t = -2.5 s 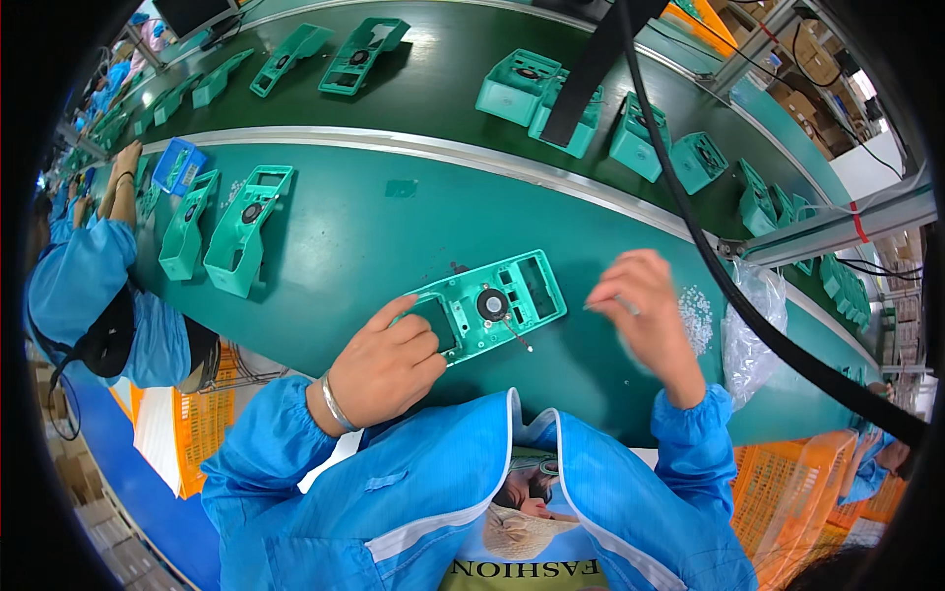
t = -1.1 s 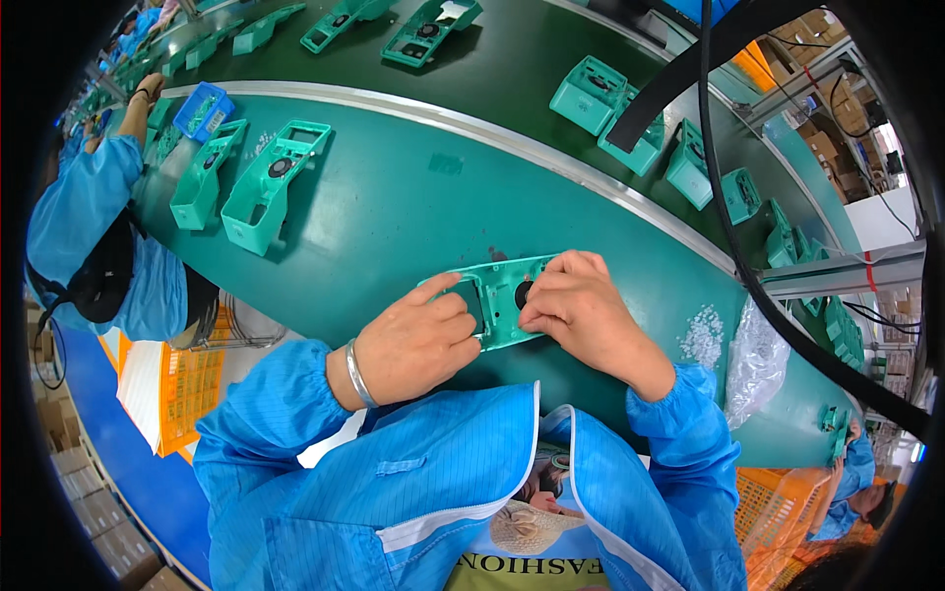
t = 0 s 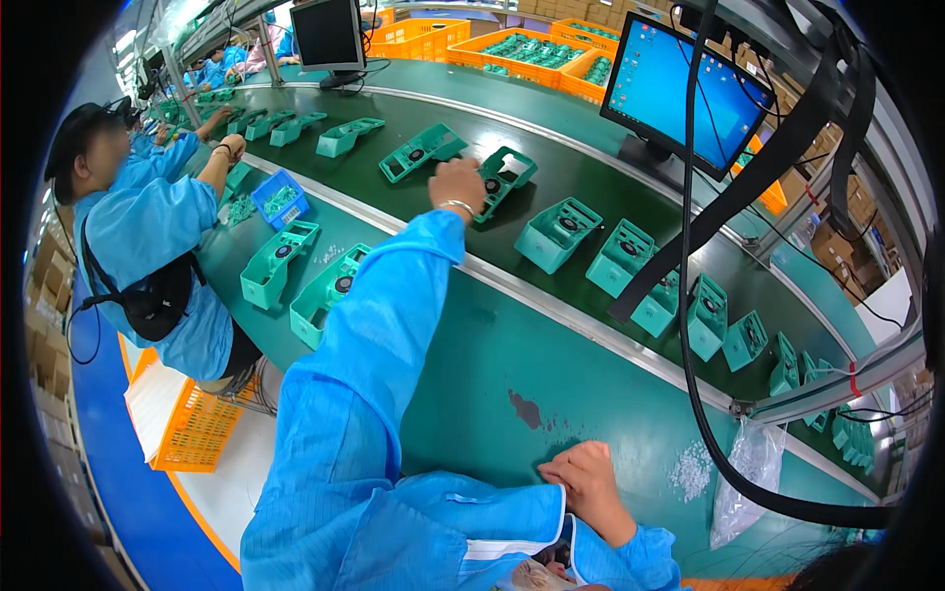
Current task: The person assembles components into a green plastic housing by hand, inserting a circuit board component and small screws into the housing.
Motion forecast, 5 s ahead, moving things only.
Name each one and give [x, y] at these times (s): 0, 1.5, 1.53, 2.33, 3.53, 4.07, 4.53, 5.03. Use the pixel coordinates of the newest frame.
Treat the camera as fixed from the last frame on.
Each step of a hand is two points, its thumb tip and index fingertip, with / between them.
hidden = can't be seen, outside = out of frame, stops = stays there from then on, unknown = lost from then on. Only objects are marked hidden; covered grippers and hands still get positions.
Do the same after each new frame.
green plastic housing with round speaker: [499, 180] [542, 206] stops
green plastic housing with round speaker: [328, 293] [364, 289] [380, 292] [552, 442] [535, 434] [525, 431] [523, 431] [516, 434]
left hand: [478, 175]/[480, 167] [373, 329]/[376, 262] [372, 339]/[378, 271] [504, 484]/[539, 439] [482, 481]/[504, 453] [470, 480]/[490, 452] [483, 480]/[499, 461] [488, 479]/[499, 465]
right hand: [544, 477]/[544, 469] [550, 477]/[551, 470] [547, 475]/[547, 468] [690, 458]/[693, 457] [686, 454]/[691, 451] [673, 454]/[677, 452] [622, 449]/[625, 444] [556, 413]/[559, 410]

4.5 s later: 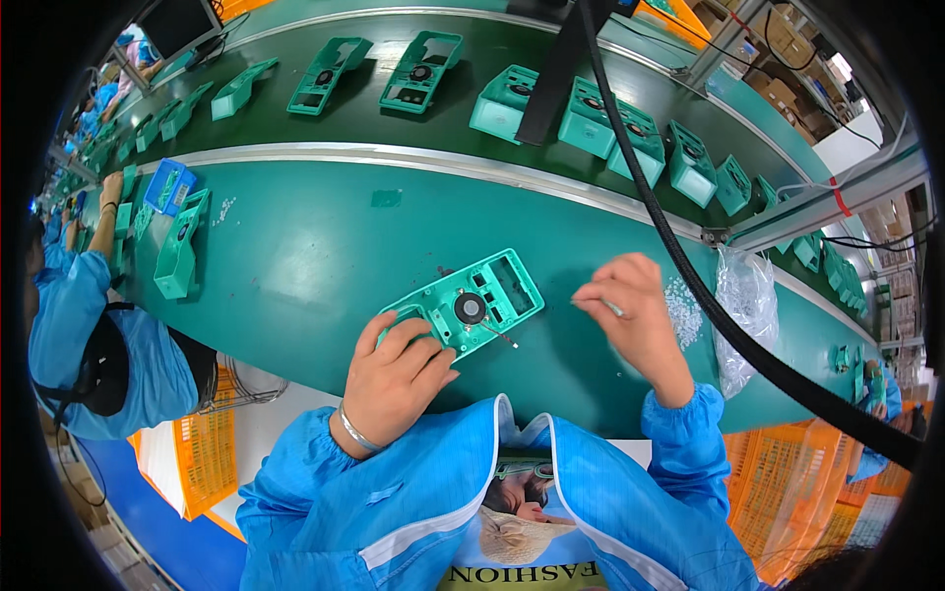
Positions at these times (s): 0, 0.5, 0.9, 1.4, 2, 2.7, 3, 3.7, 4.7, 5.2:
right hand: [587, 302]/[588, 295] [498, 280]/[500, 276] [497, 280]/[496, 276] [496, 304]/[490, 280] [668, 282]/[671, 280] [672, 283]/[675, 281] [674, 280]/[677, 277] [674, 284]/[677, 282] [495, 337]/[494, 333] [496, 342]/[492, 336]

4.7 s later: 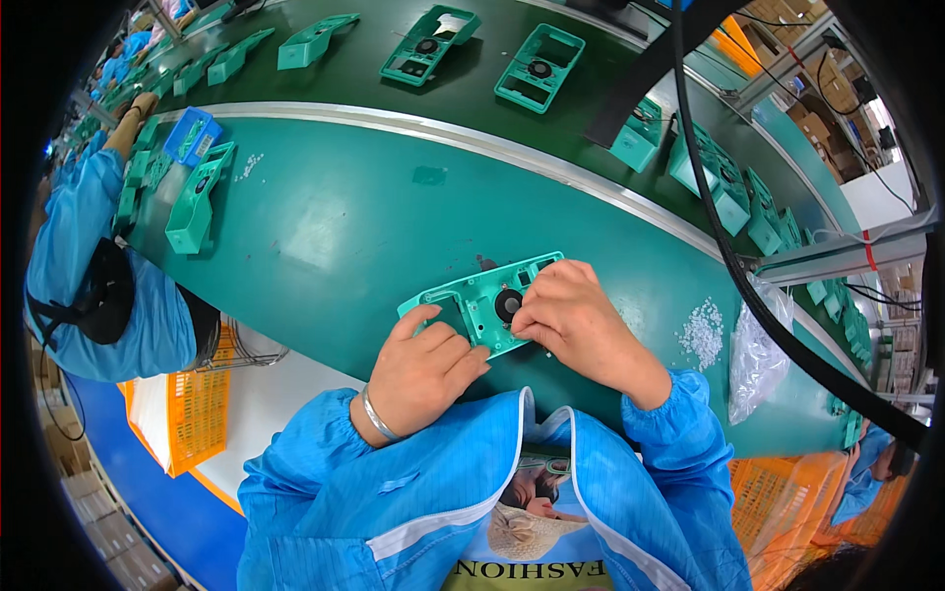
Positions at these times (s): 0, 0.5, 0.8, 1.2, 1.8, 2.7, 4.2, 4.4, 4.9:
green plastic housing with round speaker: [484, 307] [483, 308] [481, 307] [482, 307] [355, 73] [424, 54] stops
green plastic housing with round speaker: [316, 41] [316, 41] [316, 41] [316, 41] [316, 41] [323, 45] [517, 296] stops
left hand: [476, 370]/[481, 352] [476, 370]/[482, 353] [476, 366]/[481, 351] [479, 365]/[483, 351] [361, 103]/[354, 104] [325, 78]/[319, 74] [449, 361]/[450, 355] [451, 361]/[451, 353] [444, 363]/[450, 353]
right hand: [521, 335]/[521, 331] [521, 340]/[519, 334] [519, 332]/[520, 331] [516, 332]/[514, 327] [535, 321]/[535, 315] [531, 318]/[529, 314] [660, 322]/[669, 323] [666, 321]/[679, 312] [638, 349]/[679, 303]

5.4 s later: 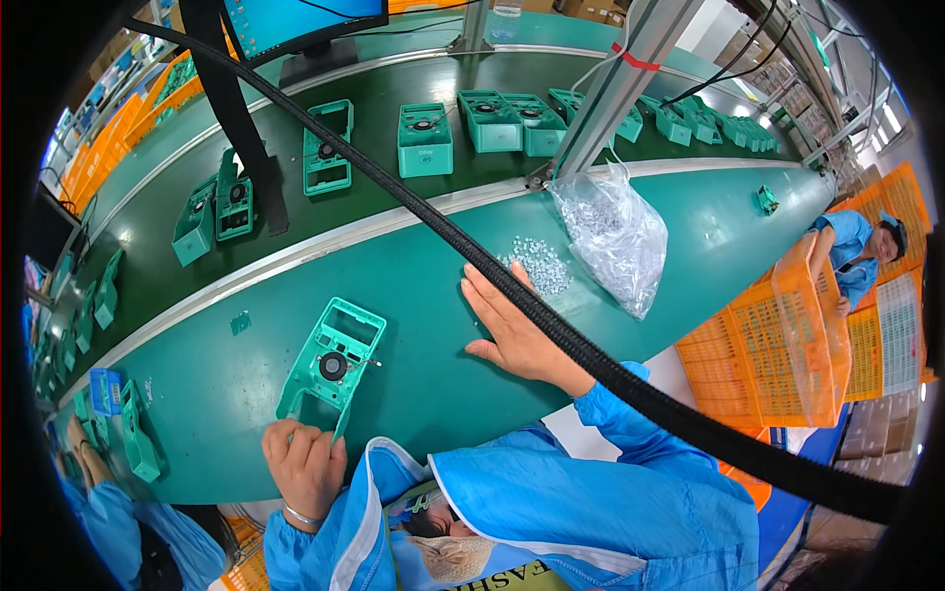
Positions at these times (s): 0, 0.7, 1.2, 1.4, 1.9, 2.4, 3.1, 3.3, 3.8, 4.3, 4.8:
green plastic housing with round speaker: [329, 369] [332, 367] [329, 369] [328, 370] [320, 390] [297, 410] [289, 417] [288, 417] [286, 418] [286, 437] [299, 412]
pile of small silvery screws: [537, 267] [490, 289] stops
left hand: [335, 446]/[327, 439] [338, 447]/[329, 439] [340, 446]/[330, 441] [340, 447]/[332, 440] [360, 457]/[353, 448] [367, 464]/[363, 449] [364, 464]/[356, 457] [365, 463]/[360, 452] [362, 457]/[357, 449] [374, 455]/[364, 447] [367, 459]/[359, 448]
right hand: [466, 353]/[466, 283] [514, 274]/[512, 270] [505, 277]/[498, 277] [505, 276]/[498, 275] [419, 324]/[416, 319] [358, 372]/[354, 370] [380, 395]/[375, 395] [377, 396]/[374, 398] [382, 392]/[380, 390] [390, 387]/[383, 383] [387, 394]/[383, 392]

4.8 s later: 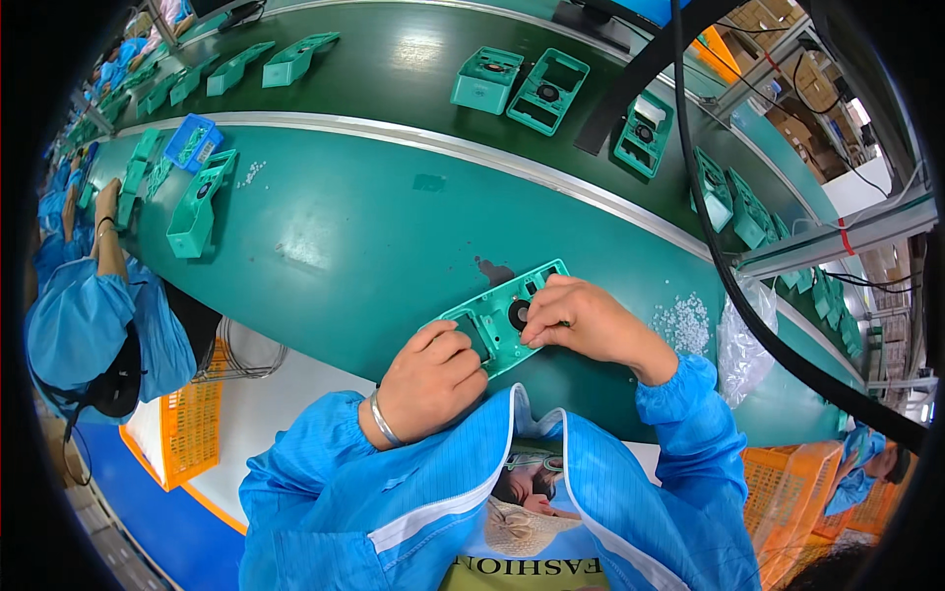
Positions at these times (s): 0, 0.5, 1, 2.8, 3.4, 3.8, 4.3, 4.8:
right hand: [531, 347]/[529, 343] [528, 347]/[526, 344] [530, 350]/[527, 347] [607, 289]/[605, 285] [600, 291]/[603, 283] [604, 290]/[605, 287] [528, 339]/[530, 336] [528, 341]/[527, 337]

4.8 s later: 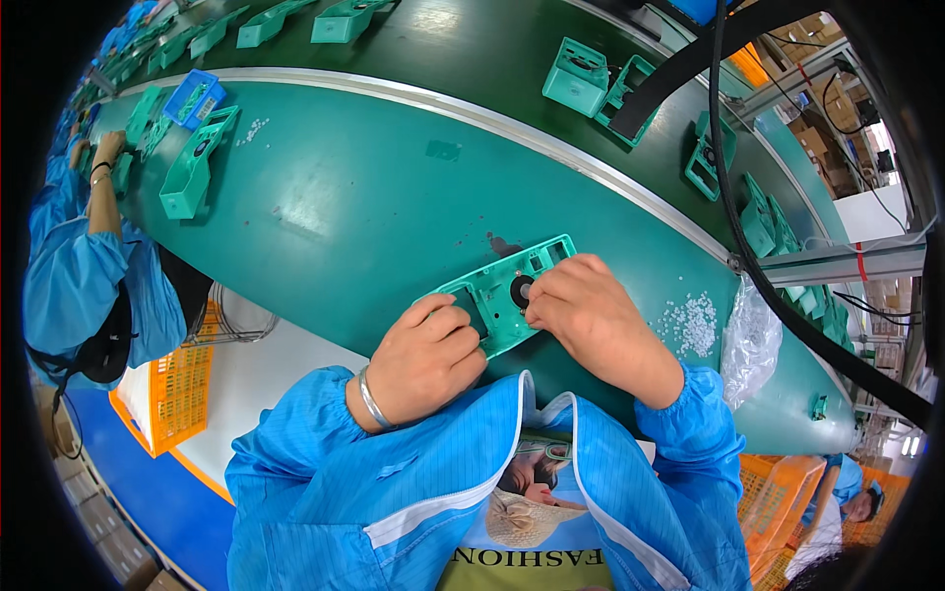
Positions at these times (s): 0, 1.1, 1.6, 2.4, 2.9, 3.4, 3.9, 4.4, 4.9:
left hand: [471, 370]/[472, 360] [473, 362]/[470, 358] [472, 365]/[470, 360] [473, 362]/[469, 358] [475, 362]/[469, 359] [476, 362]/[470, 358] [474, 361]/[469, 358] [464, 359]/[463, 355] [441, 349]/[440, 345]
right hand: [539, 325]/[538, 321] [534, 320]/[533, 318] [534, 324]/[534, 322] [531, 324]/[525, 318] [535, 319]/[539, 318] [540, 324]/[536, 320] [606, 276]/[608, 271] [614, 264]/[619, 256] [609, 270]/[613, 263]

